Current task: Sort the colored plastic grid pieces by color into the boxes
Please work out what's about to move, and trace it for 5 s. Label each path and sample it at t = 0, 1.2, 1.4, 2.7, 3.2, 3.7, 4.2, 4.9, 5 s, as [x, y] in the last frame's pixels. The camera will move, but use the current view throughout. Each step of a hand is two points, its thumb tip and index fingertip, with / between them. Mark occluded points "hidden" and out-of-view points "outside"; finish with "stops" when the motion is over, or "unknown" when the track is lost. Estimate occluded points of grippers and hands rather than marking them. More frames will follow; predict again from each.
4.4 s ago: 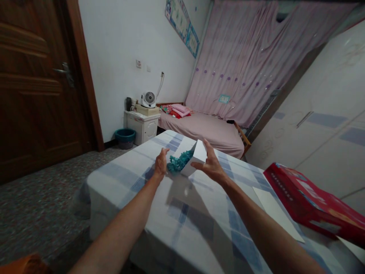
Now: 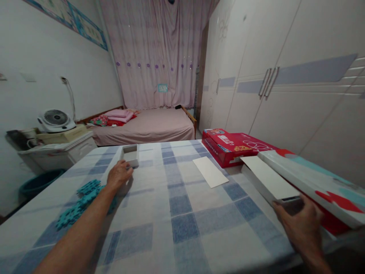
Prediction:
white card: [210, 171] [153, 155] [147, 157] stops
white card: [268, 177] [269, 178] [269, 178] [239, 177] [156, 158] [145, 167] stops
long white box: [271, 192] [268, 190] [268, 190] [261, 198] [216, 193] [169, 189] [119, 184] [94, 185] [92, 186]
purple grid pieces: hidden hidden hidden [260, 192] [216, 189] [169, 186] [120, 183] [94, 195] [90, 197]
left hand: [131, 168]/[131, 167] [165, 165]/[166, 165] [162, 165]/[163, 164] [241, 193]/[241, 191] [158, 158]/[157, 159] [121, 178]/[122, 171] [78, 191]/[86, 190] [48, 200]/[66, 189] [50, 197]/[68, 189]

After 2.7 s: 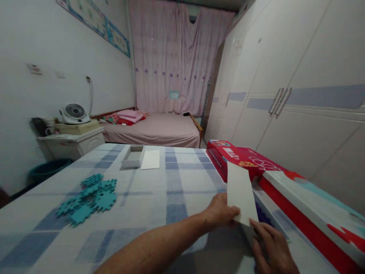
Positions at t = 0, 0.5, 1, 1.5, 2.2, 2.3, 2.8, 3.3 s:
white card: [241, 193] [159, 161] [155, 167] stops
long white box: [263, 221] [215, 207] [168, 193] [124, 181] [104, 178] [102, 179] [105, 177] [158, 153]
purple grid pieces: [263, 215] [215, 203] [168, 192] [121, 181] [94, 189] [90, 191] [94, 205] [94, 205]
left hand: [241, 211]/[242, 209] [161, 162]/[159, 162] [124, 176]/[126, 169] [82, 183]/[89, 183] [54, 187]/[71, 179] [56, 185]/[73, 179] [60, 184]/[78, 180] [63, 183]/[79, 180]

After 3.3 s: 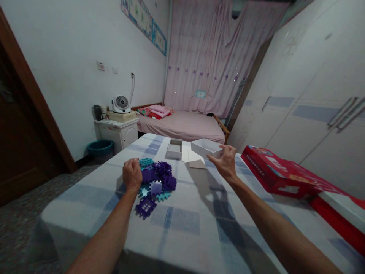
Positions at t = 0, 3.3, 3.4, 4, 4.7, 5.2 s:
long white box: [206, 149] [196, 149] stops
white, teal and red patterned lid: [345, 207] outside outside [229, 155] [226, 160] [226, 160]
open red shoebox: [339, 222] [339, 222] [339, 222] [339, 222] outside [343, 235]
orange grid pieces: hidden hidden hidden outside outside [344, 235]
left hand: [135, 160]/[141, 160] [220, 199]/[222, 200] [220, 198]/[221, 200] [218, 198]/[222, 200] [222, 199]/[222, 199] [219, 198]/[222, 198]
right hand: [208, 154]/[218, 146] outside outside [235, 169]/[230, 168] outside unknown

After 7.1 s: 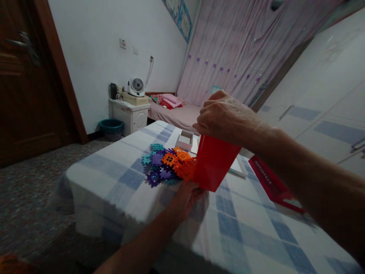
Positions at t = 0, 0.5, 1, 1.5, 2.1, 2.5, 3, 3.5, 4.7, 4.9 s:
open red shoebox: [216, 158] [227, 165] [270, 187] [264, 165] [241, 153] stops
red printed box with hinged lid: [273, 185] [273, 185] [273, 185] [273, 185] [273, 185] [282, 180] [280, 180] [289, 202] [298, 215] [297, 213]
left hand: [201, 183]/[201, 180] [208, 187]/[210, 184] [212, 194]/[215, 189] [213, 186]/[216, 187] [214, 194]/[214, 199] [214, 194]/[215, 199] [214, 193]/[215, 198] [215, 194]/[216, 198] [292, 226]/[291, 226] [292, 226]/[289, 226]
right hand: [190, 117]/[211, 127] [207, 130]/[226, 140] [299, 219]/[311, 219] [293, 180]/[292, 179] [230, 154]/[233, 148] [280, 185]/[283, 180] [283, 187]/[287, 185] [294, 214]/[292, 216] [321, 197]/[310, 193] outside

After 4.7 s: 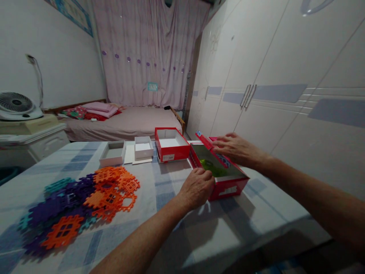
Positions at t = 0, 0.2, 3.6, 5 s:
red printed box with hinged lid: [220, 170] [220, 169] [71, 178] [210, 144]
lime green grid pieces: [211, 167] [211, 167] [103, 193] [112, 191]
left hand: [212, 185]/[212, 185] [212, 185]/[211, 186] [139, 180]/[142, 180] [189, 219]/[192, 218]
right hand: [221, 151]/[215, 152] [253, 137]/[253, 143] [7, 128]/[53, 133] [233, 140]/[231, 141]

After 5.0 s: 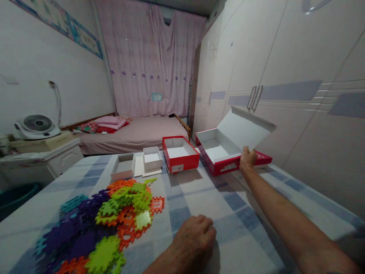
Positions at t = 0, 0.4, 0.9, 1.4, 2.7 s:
red printed box with hinged lid: [222, 152] [209, 151] stops
left hand: [209, 240]/[212, 239] [204, 235]/[210, 236] [206, 232]/[210, 234] stops
right hand: [246, 145]/[244, 146] [223, 156]/[222, 146] unknown

